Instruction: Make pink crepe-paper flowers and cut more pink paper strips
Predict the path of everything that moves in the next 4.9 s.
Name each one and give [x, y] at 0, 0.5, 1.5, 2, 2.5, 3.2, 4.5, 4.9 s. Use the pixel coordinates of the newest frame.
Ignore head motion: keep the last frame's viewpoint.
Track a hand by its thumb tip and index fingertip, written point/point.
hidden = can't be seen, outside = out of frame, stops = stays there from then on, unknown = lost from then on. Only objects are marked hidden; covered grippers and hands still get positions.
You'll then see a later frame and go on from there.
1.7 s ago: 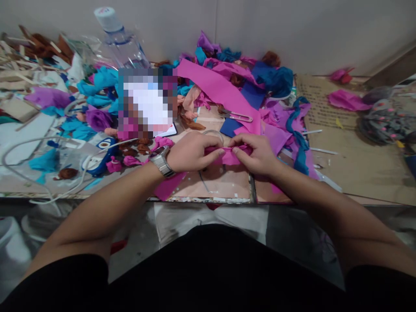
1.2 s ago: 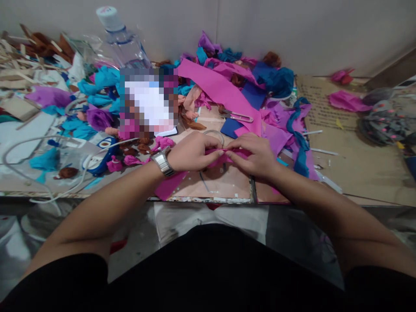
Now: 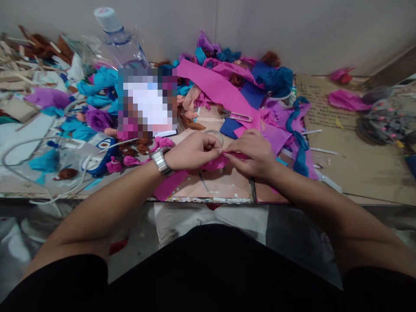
pink crepe-paper strip: [219, 162] [223, 158] [224, 158] [224, 158] [222, 157] [217, 162] [225, 155] [224, 155]
left hand: [225, 152]/[217, 159] [223, 151]/[219, 152] [226, 157]/[221, 156] [223, 155]/[215, 160] [218, 155]/[214, 159] [224, 151]/[215, 159] [226, 154]/[223, 152] [224, 155]/[219, 155]

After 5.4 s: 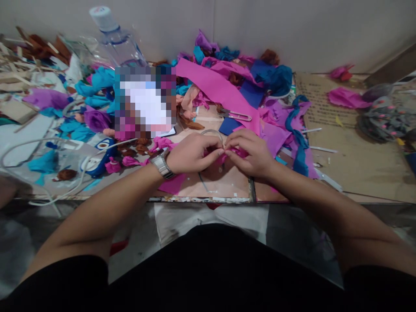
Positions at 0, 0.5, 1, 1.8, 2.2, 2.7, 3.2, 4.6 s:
pink crepe-paper strip: [222, 158] [226, 155] [225, 155] [231, 137] [227, 147] [221, 150] [223, 162] [213, 165]
left hand: [226, 153]/[218, 157] [223, 153]/[222, 152] [219, 152]/[217, 155] [192, 130]/[200, 133] [204, 137]/[207, 136] [190, 137]/[206, 136] [226, 163]/[224, 164] [222, 157]/[220, 164]
right hand: [226, 153]/[226, 152] [227, 149]/[229, 153] [228, 150]/[230, 152] [260, 132]/[267, 135] [251, 147]/[253, 148] [252, 150]/[253, 150] [230, 161]/[228, 163] [226, 158]/[221, 157]

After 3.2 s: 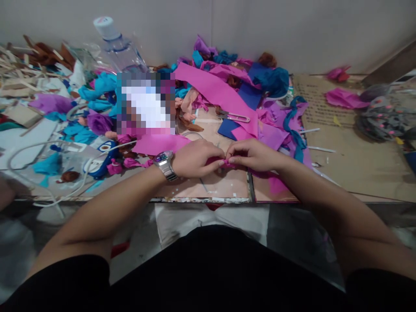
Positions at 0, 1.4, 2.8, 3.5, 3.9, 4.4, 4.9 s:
pink crepe-paper strip: [222, 163] [212, 165] [224, 159] [224, 157] [222, 153] [222, 152] [221, 159]
left hand: [225, 164]/[223, 165] [221, 157]/[219, 165] [224, 154]/[221, 154] [222, 155]/[218, 157] [217, 151]/[218, 150] [216, 146]/[214, 147] [220, 159]/[216, 164]
right hand: [229, 162]/[227, 164] [225, 159]/[220, 158] [229, 152]/[227, 155] [231, 150]/[231, 152] [233, 150]/[233, 153] [233, 150]/[233, 152] [224, 157]/[222, 156]

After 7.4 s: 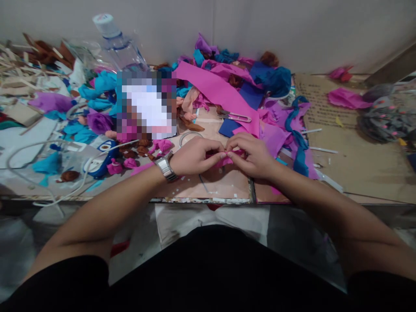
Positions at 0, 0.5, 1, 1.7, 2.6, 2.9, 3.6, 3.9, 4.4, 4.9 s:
pink crepe-paper strip: [225, 159] [227, 159] [226, 160] [222, 160] [213, 167] [215, 165] [225, 159] [227, 159] stops

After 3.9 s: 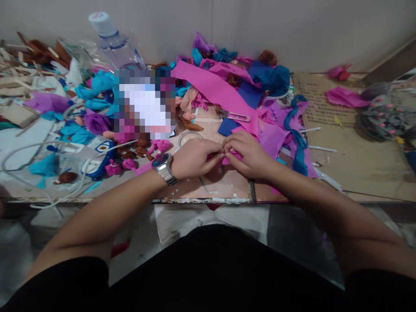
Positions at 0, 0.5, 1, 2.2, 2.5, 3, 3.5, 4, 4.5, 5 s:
pink crepe-paper strip: [226, 159] [228, 157] [228, 156] [232, 156] [232, 155] [237, 137] [244, 135] [225, 153] [226, 154] [224, 156]
left hand: [223, 156]/[220, 159] [223, 155]/[221, 156] [222, 159]/[215, 160] [224, 156]/[219, 159] [219, 153]/[217, 157] [206, 137]/[203, 145] [216, 144]/[213, 150] [220, 151]/[219, 154] [220, 152]/[218, 155] [215, 154]/[216, 157]
right hand: [227, 154]/[226, 156] [226, 155]/[226, 154] [226, 155]/[226, 155] [226, 154]/[228, 155] [225, 159]/[224, 149] [250, 146]/[237, 130] [265, 125]/[252, 113] [222, 153]/[221, 152] [224, 151]/[223, 152] [226, 152]/[227, 154]

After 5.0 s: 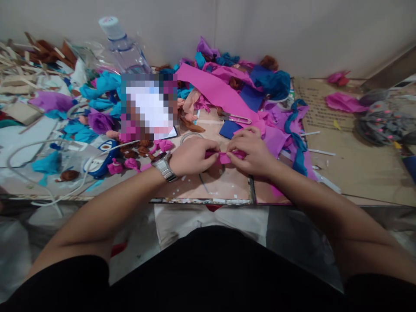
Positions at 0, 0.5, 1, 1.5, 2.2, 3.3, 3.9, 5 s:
pink crepe-paper strip: [226, 158] [223, 152] [226, 155] [224, 158] [214, 165] [230, 150] [222, 157] [209, 165]
left hand: [217, 155]/[217, 158] [205, 147]/[207, 148] [216, 156]/[216, 152] [222, 157]/[216, 163] [221, 154]/[216, 161] [221, 153]/[221, 155] [220, 154]/[217, 157] [224, 153]/[216, 160]
right hand: [227, 153]/[228, 155] [234, 149]/[236, 151] [227, 152]/[227, 154] [224, 154]/[224, 154] [224, 156]/[222, 155] [227, 151]/[226, 152] [227, 151]/[228, 152] [224, 155]/[222, 154]

